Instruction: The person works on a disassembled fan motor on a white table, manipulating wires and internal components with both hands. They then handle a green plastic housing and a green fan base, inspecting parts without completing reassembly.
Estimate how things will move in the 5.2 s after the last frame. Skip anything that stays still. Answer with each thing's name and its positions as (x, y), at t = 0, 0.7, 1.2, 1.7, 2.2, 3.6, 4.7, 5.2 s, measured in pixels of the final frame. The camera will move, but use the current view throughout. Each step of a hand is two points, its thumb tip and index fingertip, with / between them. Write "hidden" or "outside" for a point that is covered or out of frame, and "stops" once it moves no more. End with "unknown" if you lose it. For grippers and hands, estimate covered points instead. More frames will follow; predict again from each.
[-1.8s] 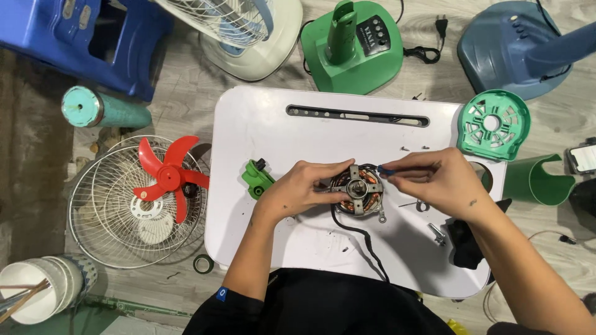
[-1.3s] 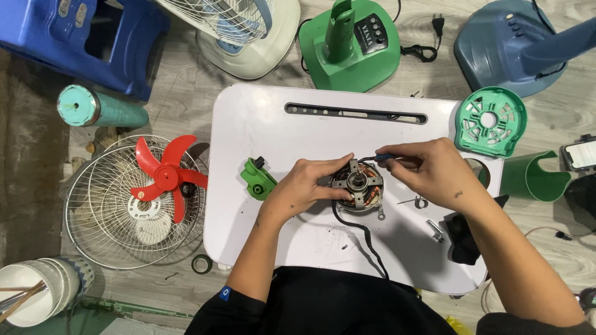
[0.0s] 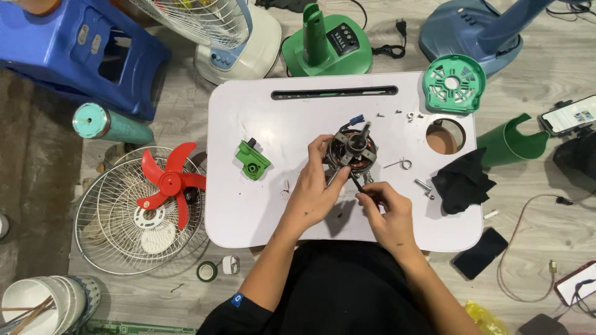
metal fan motor with black wires: (352, 154) (353, 161) (359, 164) (356, 162) (353, 162) (358, 168) (351, 163) (353, 164)
left hand: (347, 168)/(331, 135) (348, 177)/(337, 153) (353, 181)/(339, 148) (348, 182)/(336, 149) (346, 181)/(333, 148) (364, 194)/(353, 156) (354, 186)/(344, 148) (359, 191)/(349, 153)
right hand: (358, 196)/(361, 191) (358, 195)/(359, 195) (355, 194)/(356, 192) (355, 197)/(357, 206) (357, 199)/(361, 205) (383, 163)/(392, 160) (385, 152)/(381, 144) (392, 142)/(391, 145)

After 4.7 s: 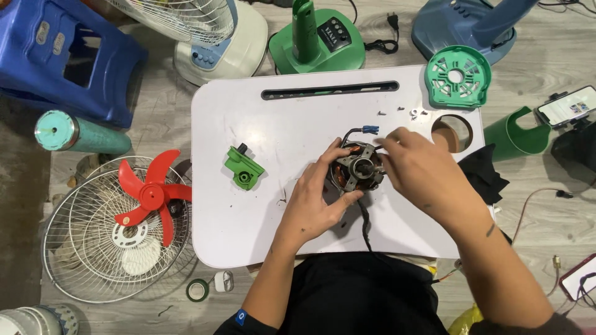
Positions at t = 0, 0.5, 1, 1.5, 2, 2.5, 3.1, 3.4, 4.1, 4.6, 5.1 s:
metal fan motor with black wires: (358, 168) (360, 170) (365, 171) (353, 163) (338, 156) (339, 156) (341, 162) (342, 162) (342, 159) stops
left hand: (363, 195)/(348, 152) (369, 201)/(355, 158) (371, 199)/(364, 157) (354, 197)/(349, 153) (343, 183)/(342, 131) (341, 178)/(338, 140) (341, 188)/(345, 139) (343, 187)/(345, 145) (351, 189)/(339, 133) (350, 189)/(339, 124) (350, 186)/(337, 127)
right hand: (392, 154)/(387, 145) (397, 142)/(396, 146) (410, 159)/(396, 136) (377, 147)/(385, 144) (362, 132)/(374, 138) (363, 130)/(371, 132) (376, 147)/(375, 141) (369, 146)/(381, 151) (355, 216)/(363, 182) (363, 187)/(356, 185) (362, 188)/(354, 183)

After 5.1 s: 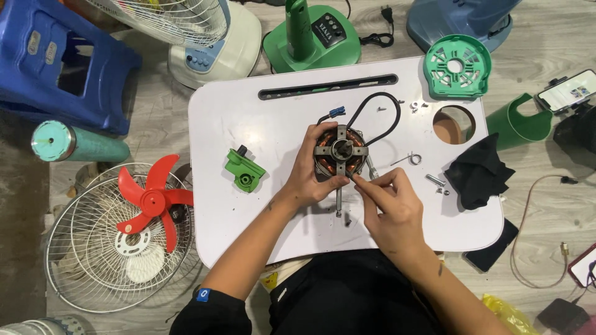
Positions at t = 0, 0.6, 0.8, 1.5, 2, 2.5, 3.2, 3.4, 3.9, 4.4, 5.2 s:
metal fan motor with black wires: (340, 153) (347, 154) (342, 154) (336, 156) (338, 156) (311, 137) (317, 139) (322, 137) (336, 136) (327, 134) (320, 139)
left hand: (351, 182)/(335, 123) (350, 179)/(326, 109) (341, 167)/(339, 129) (346, 184)/(321, 147) (360, 163)/(344, 129) (322, 133)/(305, 111) (328, 140)/(313, 110) (325, 142)/(321, 107) (324, 137)/(330, 106) (316, 136)/(317, 102) (314, 121)/(312, 110)
right hand: (363, 184)/(355, 178) (366, 183)/(370, 169) (360, 187)/(361, 175) (359, 198)/(356, 197) (350, 209)/(352, 207) (396, 285)/(390, 274) (450, 290)/(444, 280) (382, 228)/(376, 187) (324, 161)/(340, 96) (322, 161)/(323, 90) (318, 166)/(308, 99)

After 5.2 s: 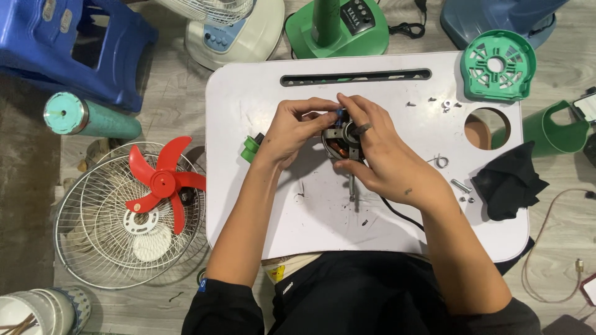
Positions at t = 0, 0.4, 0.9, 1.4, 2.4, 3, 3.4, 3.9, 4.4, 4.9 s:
metal fan motor with black wires: (346, 136) (343, 137) (349, 128) (346, 127) (343, 128) (339, 139) (342, 146) (342, 142) (340, 152) (347, 158)
left hand: (341, 116)/(340, 103) (333, 121)/(338, 95) (324, 106)/(338, 106) (330, 143)/(334, 131) (339, 144)/(339, 94) (334, 150)/(346, 106) (347, 187)/(352, 102) (356, 178)/(349, 112) (349, 191)/(355, 127) (353, 191)/(364, 133)
right hand: (341, 164)/(339, 92) (334, 166)/(332, 95) (338, 153)/(352, 82) (339, 153)/(343, 82) (331, 164)/(356, 106) (355, 160)/(352, 156) (364, 144)/(364, 144) (345, 177)/(367, 134) (404, 174)/(393, 169) (367, 186)/(370, 162)

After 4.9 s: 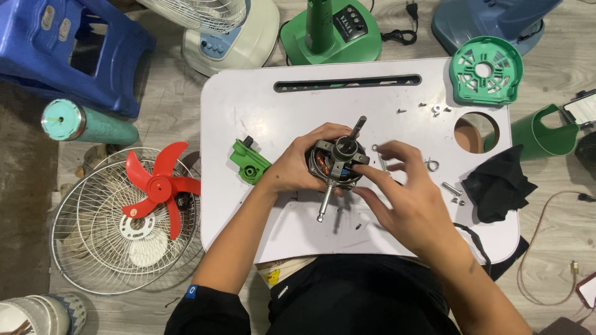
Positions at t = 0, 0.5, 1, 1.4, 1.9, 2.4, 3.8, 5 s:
metal fan motor with black wires: (336, 160) (336, 161) (338, 162) (335, 158) (338, 165) (339, 172) (324, 161) (330, 152)
left hand: (343, 193)/(353, 136) (343, 194)/(355, 137) (345, 194)/(357, 136) (342, 196)/(348, 129) (343, 204)/(355, 138) (345, 208)/(361, 146) (321, 200)/(321, 131) (328, 170)/(315, 118)
right hand: (356, 187)/(359, 164) (349, 184)/(350, 168) (360, 176)/(362, 168) (372, 176)/(369, 174) (368, 181)/(372, 171) (362, 173)/(374, 173) (345, 170)/(338, 175) (352, 201)/(355, 175)

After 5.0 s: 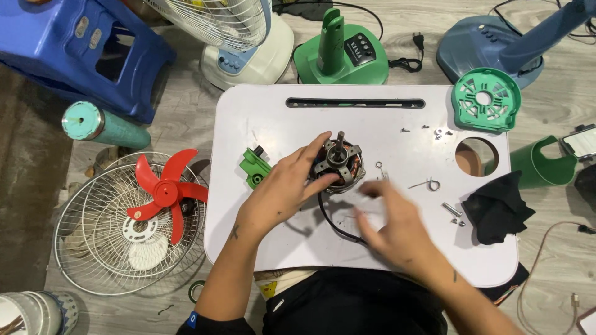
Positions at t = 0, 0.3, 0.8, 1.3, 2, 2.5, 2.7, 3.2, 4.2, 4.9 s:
metal fan motor with black wires: (339, 165) (350, 169) (352, 161) (351, 162) (356, 156) (351, 151) (355, 151) (358, 150) (351, 153) (357, 158)
left hand: (337, 182)/(327, 132) (361, 184)/(354, 136) (367, 186)/(355, 134) (367, 185)/(356, 135) (380, 148)/(363, 110) (346, 162)/(336, 119) (342, 159)/(332, 141) (343, 154)/(340, 138) (331, 156)/(330, 151) (342, 161)/(348, 153)
right hand: (357, 213)/(361, 189) (329, 221)/(336, 226) (331, 226)/(329, 222) (366, 247)/(361, 245) (362, 185)/(370, 149) (367, 181)/(372, 144) (369, 180)/(376, 144) (364, 184)/(372, 147) (353, 174)/(352, 154) (360, 170)/(369, 165)

